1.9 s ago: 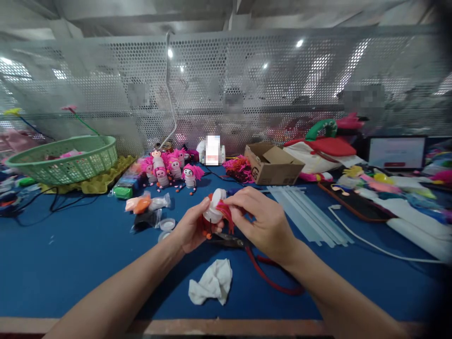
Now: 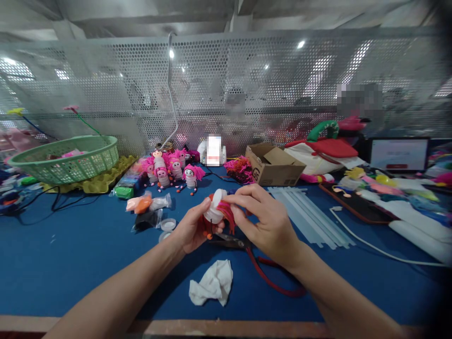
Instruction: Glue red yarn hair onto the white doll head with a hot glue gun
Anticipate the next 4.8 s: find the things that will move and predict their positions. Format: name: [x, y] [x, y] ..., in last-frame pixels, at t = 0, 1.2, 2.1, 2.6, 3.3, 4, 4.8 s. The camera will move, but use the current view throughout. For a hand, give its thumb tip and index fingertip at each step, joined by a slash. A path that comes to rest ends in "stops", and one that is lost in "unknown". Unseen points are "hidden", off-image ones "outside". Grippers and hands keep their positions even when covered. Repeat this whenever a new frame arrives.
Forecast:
right hand: [236, 205]/[223, 201] [232, 207]/[220, 203] [234, 208]/[223, 203] [234, 203]/[228, 190] [222, 200]/[227, 196] [224, 197]/[228, 194] [224, 202]/[221, 202]

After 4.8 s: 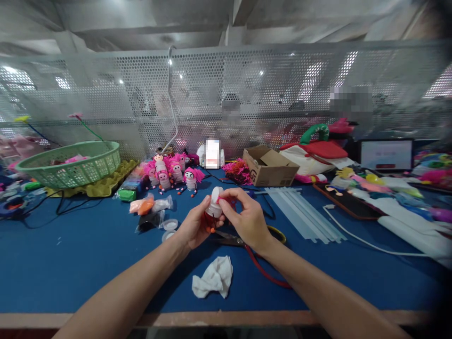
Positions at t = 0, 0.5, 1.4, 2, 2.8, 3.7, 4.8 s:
right hand: [224, 201]/[220, 200] [224, 201]/[220, 201] [224, 194]/[226, 198] [223, 196]/[226, 200] [223, 195]/[227, 196] [222, 196]/[228, 195] [229, 193]/[230, 191]

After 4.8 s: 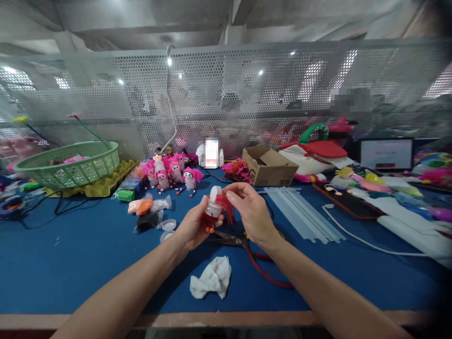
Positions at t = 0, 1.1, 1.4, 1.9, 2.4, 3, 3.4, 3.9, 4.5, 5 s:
left hand: [207, 196]/[220, 206] [199, 194]/[211, 201] [201, 194]/[213, 202] [199, 191]/[214, 201] [204, 195]/[218, 203] [207, 196]/[221, 206] [207, 197]/[222, 207] [205, 197]/[220, 209] [204, 210]/[223, 211] [210, 201]/[224, 209]
right hand: [227, 193]/[228, 191] [233, 188]/[230, 193] [234, 188]/[231, 187] [229, 192]/[228, 195] [220, 202]/[217, 197] [233, 189]/[228, 193] [232, 191]/[229, 195] [235, 189]/[230, 191] [224, 197]/[226, 208] [224, 198]/[226, 201]

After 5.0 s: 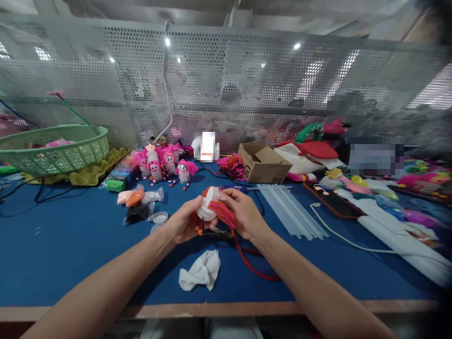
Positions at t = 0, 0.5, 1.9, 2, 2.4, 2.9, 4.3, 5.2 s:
right hand: [218, 195]/[220, 197] [228, 189]/[225, 189] [224, 199]/[217, 199] [224, 198]/[216, 198] [224, 199]/[218, 202] [223, 200]/[217, 198] [222, 199]/[224, 197] [221, 195]/[223, 194]

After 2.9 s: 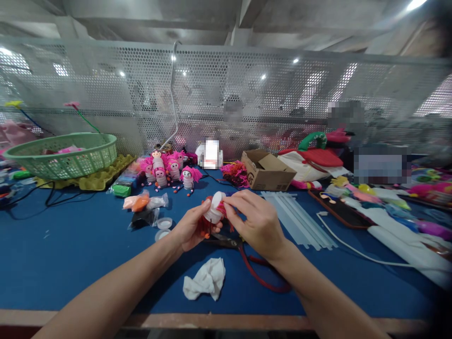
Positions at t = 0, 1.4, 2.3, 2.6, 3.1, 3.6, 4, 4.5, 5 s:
right hand: [228, 205]/[222, 203] [227, 204]/[229, 202] [226, 200]/[228, 200] [225, 199]/[226, 198] [228, 196]/[225, 194] [224, 198]/[222, 203] [226, 195]/[223, 203] [223, 199]/[221, 205] [222, 200]/[220, 205]

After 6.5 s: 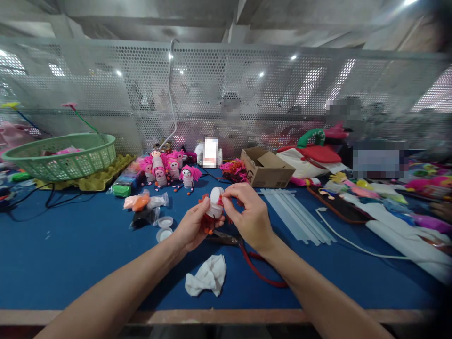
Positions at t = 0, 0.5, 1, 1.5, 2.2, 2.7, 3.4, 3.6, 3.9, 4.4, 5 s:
left hand: [210, 197]/[221, 205] [210, 198]/[221, 204] [209, 196]/[222, 207] [210, 198]/[223, 208] [208, 195]/[222, 207] [209, 196]/[223, 206] [214, 200]/[224, 209] [215, 203]/[223, 209] [218, 207]/[221, 207] [213, 201]/[220, 206] [213, 202]/[219, 206]
right hand: [226, 198]/[222, 200] [225, 198]/[222, 201] [222, 194]/[219, 200] [222, 196]/[219, 203] [225, 195]/[218, 197] [217, 202]/[217, 202] [225, 195]/[221, 202] [225, 194]/[222, 203] [228, 191]/[222, 201] [220, 201]/[218, 196] [231, 189]/[229, 197]

